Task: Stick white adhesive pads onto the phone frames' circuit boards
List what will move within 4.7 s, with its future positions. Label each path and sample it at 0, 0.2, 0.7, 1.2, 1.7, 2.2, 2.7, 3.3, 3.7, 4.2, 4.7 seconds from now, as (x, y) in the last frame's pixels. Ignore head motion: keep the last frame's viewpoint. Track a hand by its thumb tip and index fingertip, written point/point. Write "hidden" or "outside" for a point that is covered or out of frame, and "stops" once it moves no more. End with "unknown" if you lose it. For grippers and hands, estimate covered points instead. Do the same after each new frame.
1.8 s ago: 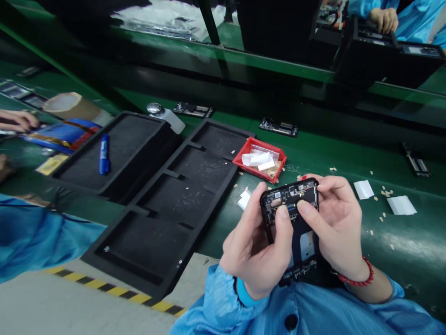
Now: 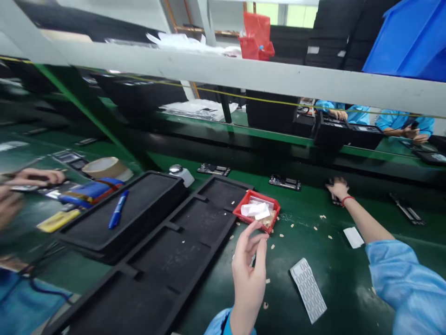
black phone frame with circuit board: (336, 192) (352, 198) stops
black phone frame with circuit board: (285, 183) (288, 181) (281, 224) (304, 237) (298, 241) (288, 236) (267, 285) (282, 266) (284, 265) stops
left hand: (261, 234)/(258, 221) (268, 234)/(265, 223) (269, 227)/(260, 218) (291, 246)/(271, 233) (275, 243)/(274, 242) (274, 244)/(278, 242) (242, 251)/(242, 257) (269, 244)/(262, 224) (272, 251)/(260, 228) (269, 258)/(254, 236) (274, 256)/(252, 235)
right hand: (321, 178)/(325, 173) (292, 183)/(294, 177) (275, 259)/(284, 216) (286, 232)/(288, 231) (282, 238)/(280, 238) (287, 241)/(282, 247) (249, 200)/(253, 199) (286, 249)/(284, 252) (282, 250)/(279, 252) stops

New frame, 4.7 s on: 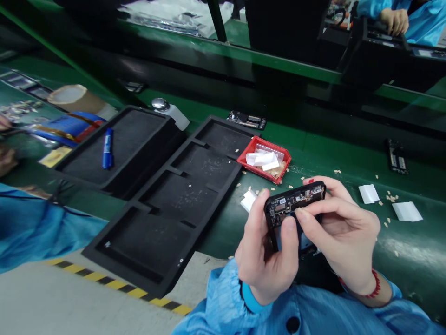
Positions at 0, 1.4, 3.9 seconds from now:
black phone frame with circuit board: (247, 120) (247, 120) (278, 201)
left hand: (287, 216)/(260, 192) (287, 195)/(275, 173) (269, 202)/(285, 196)
right hand: (295, 211)/(300, 219) (307, 202)/(315, 195) (277, 197)/(277, 188)

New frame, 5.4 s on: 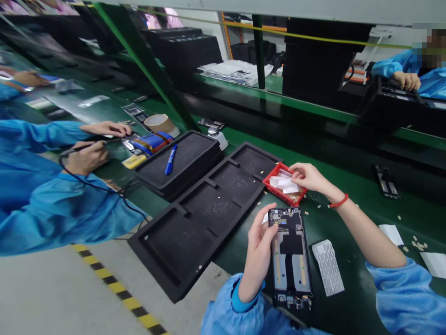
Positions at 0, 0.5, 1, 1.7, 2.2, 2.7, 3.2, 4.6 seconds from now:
black phone frame with circuit board: (290, 257) (303, 239) (312, 238) (315, 236) (314, 236) (314, 236) (315, 243) (325, 251)
sheet of white adhesive pads: (328, 267) (328, 267) hidden hidden hidden hidden hidden (338, 274)
left hand: (278, 222)/(275, 205) (290, 223)/(288, 203) (298, 232)/(292, 207) (300, 233)/(289, 208) (302, 232)/(292, 207) (302, 233)/(293, 207) (303, 228)/(293, 204) (328, 251)/(330, 243)
right hand: (286, 177)/(289, 177) (306, 228)/(306, 232) (311, 231)/(311, 233) (311, 231)/(312, 236) (312, 235)/(311, 234) (316, 242)/(313, 229) (313, 229)/(319, 221) (340, 252)/(338, 256)

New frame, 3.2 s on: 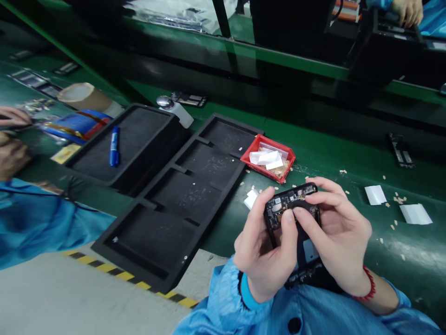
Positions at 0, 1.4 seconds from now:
left hand: (284, 210)/(268, 185) (316, 222)/(318, 214)
right hand: (296, 209)/(302, 202) (328, 221)/(326, 225)

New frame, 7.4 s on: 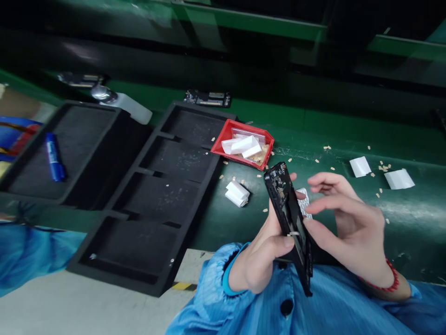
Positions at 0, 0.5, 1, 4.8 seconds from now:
black phone frame with circuit board: (290, 226) (284, 223) (280, 231) hidden
right hand: (300, 225)/(302, 221) (292, 238)/(290, 245) (291, 237)/(278, 249) unknown

